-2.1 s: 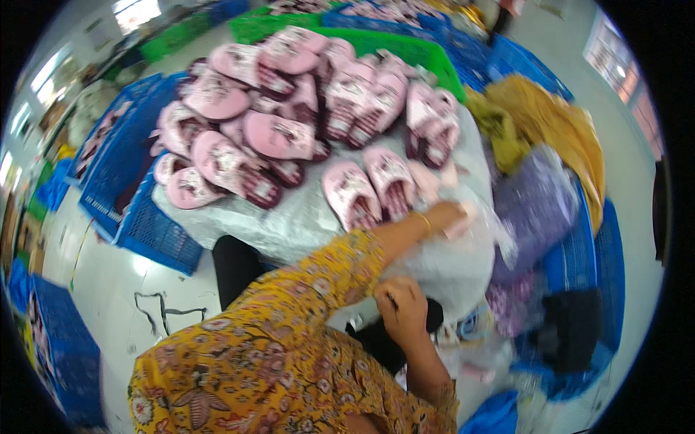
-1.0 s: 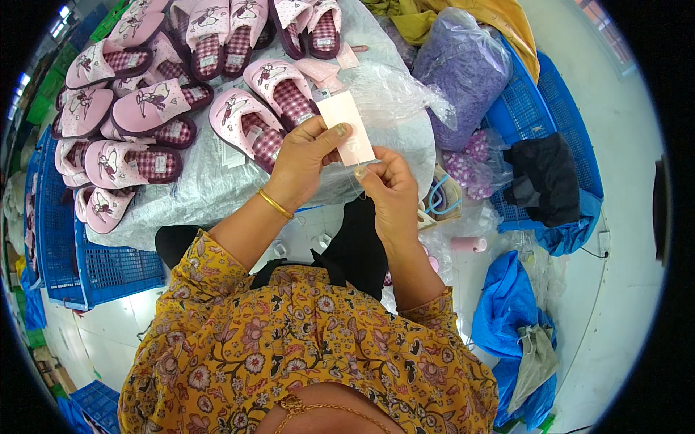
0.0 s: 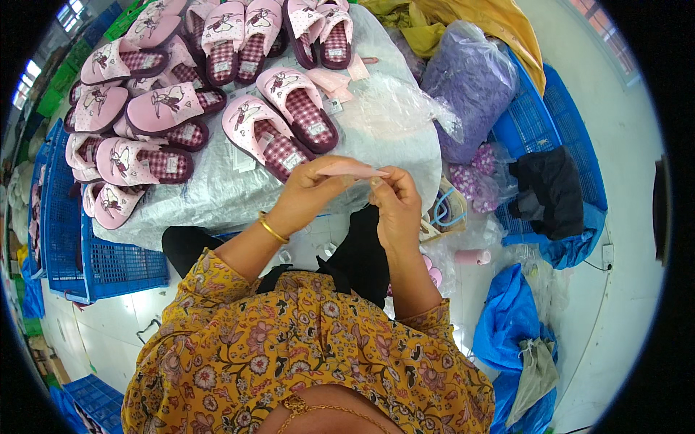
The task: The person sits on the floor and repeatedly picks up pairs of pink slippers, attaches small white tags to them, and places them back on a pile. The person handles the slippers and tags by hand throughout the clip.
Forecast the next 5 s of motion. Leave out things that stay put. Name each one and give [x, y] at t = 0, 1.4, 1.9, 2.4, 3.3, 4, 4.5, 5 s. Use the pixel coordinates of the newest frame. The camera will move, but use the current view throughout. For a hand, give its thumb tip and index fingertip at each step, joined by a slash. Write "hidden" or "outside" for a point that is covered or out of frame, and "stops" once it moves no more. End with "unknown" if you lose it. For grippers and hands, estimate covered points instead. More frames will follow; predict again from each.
pink paper hang tag: [353, 171] [308, 247] [287, 214] [297, 209] hidden hidden [262, 221] [277, 218]
white printed label: hidden hidden hidden hidden [234, 207] [232, 219] [234, 218] [220, 160]
left hand: [345, 184]/[360, 169] [272, 185]/[267, 173] [262, 172]/[248, 156] [242, 171]/[240, 167] [250, 244]/[239, 231] [241, 212]/[244, 203] [238, 210]/[241, 203] [218, 163]/[217, 152]
right hand: [373, 182]/[377, 174] [312, 208]/[314, 198] [298, 184]/[301, 181] [299, 184]/[302, 179] [260, 191]/[264, 191] [252, 202]/[255, 196] [261, 195]/[264, 190] [282, 168]/[285, 163]

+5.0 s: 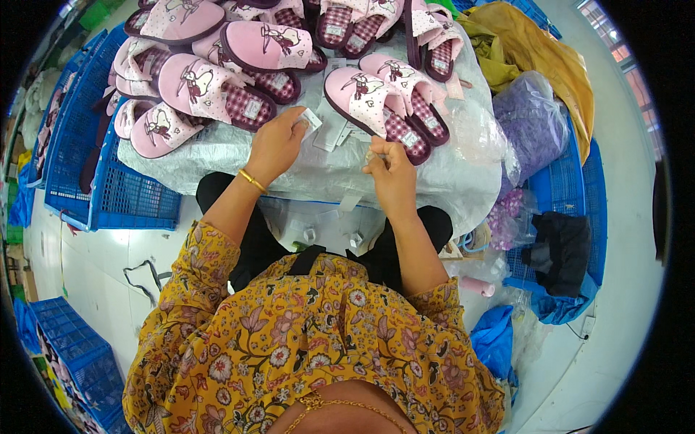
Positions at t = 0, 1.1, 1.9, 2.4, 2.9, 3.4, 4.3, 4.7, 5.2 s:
white printed label: [308, 123] [285, 128] stops
long white barcode tag: hidden hidden hidden [350, 128] [365, 163] [350, 164] [351, 213] [358, 209] [347, 209]
left hand: [302, 124]/[302, 113] [353, 138]/[353, 127] [359, 137]/[356, 133] [356, 166]/[359, 153] [341, 152]/[345, 135] [353, 166]/[355, 159] [355, 209]/[354, 206] [357, 198]/[355, 193] [357, 186]/[358, 188]
right hand: [371, 155]/[374, 150] [383, 151]/[386, 148] [376, 151]/[380, 147] [365, 149]/[366, 148] [388, 192]/[389, 192] [374, 212]/[377, 208] [371, 206]/[376, 199] [377, 205]/[380, 200] [374, 196]/[377, 191]

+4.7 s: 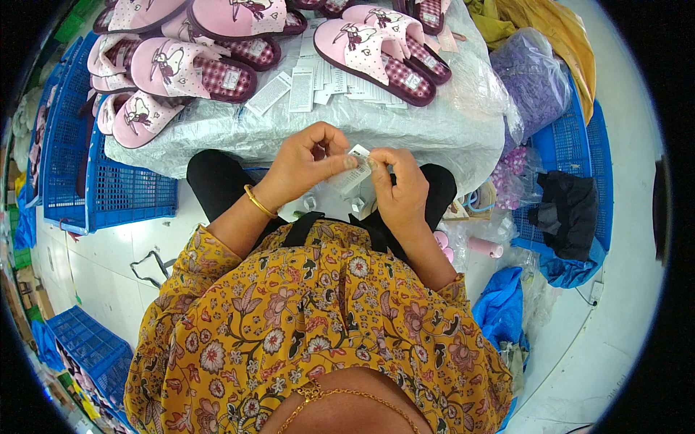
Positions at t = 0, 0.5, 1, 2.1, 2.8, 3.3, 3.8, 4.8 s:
long white barcode tag: [352, 170] [341, 172] [342, 177] [344, 165] [346, 159] [356, 156] [345, 170] [339, 176]
left hand: [350, 159]/[347, 154] [350, 146]/[351, 149] [351, 142]/[351, 145] [348, 154]/[347, 160] [348, 154]/[342, 159] [351, 162]/[345, 156] [344, 160]/[344, 162] [280, 95]/[263, 87]
right hand: [372, 165]/[374, 159] [368, 156]/[371, 150] [366, 152]/[368, 145] [371, 142]/[375, 137] [363, 153]/[369, 137] [362, 157]/[366, 143] [354, 170]/[356, 162] [355, 166]/[360, 161]

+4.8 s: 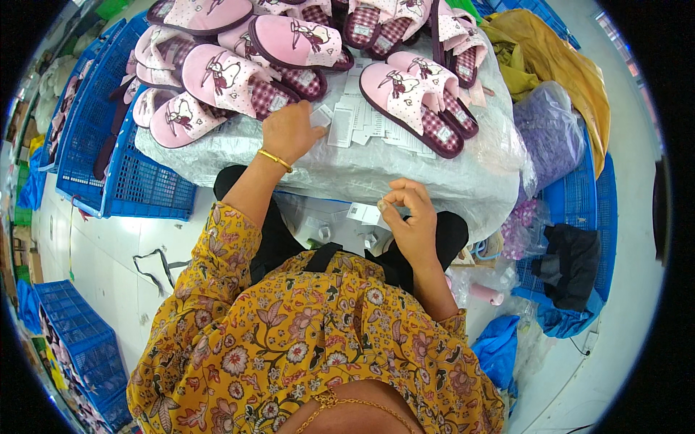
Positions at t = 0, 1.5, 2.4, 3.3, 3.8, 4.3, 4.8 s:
white printed label: [318, 116] [348, 196] [375, 214] [370, 206] [365, 204] hidden hidden
long white barcode tag: [366, 214] [344, 217] [387, 223] [386, 206] [382, 209] [391, 209] [410, 220]
small white size tag: hidden hidden [353, 140] [376, 159] [372, 178] [390, 186] hidden
left hand: [319, 128]/[304, 116] [351, 183]/[351, 183] [356, 144]/[353, 132] [362, 151]/[358, 150] [369, 173]/[368, 171] [395, 175]/[392, 172] [430, 98]/[440, 92]
right hand: [382, 206]/[387, 202] [359, 191]/[362, 185] [382, 193]/[382, 187] [382, 172]/[392, 155] [376, 184]/[381, 176] [391, 187]/[393, 178] [419, 206]/[422, 199]

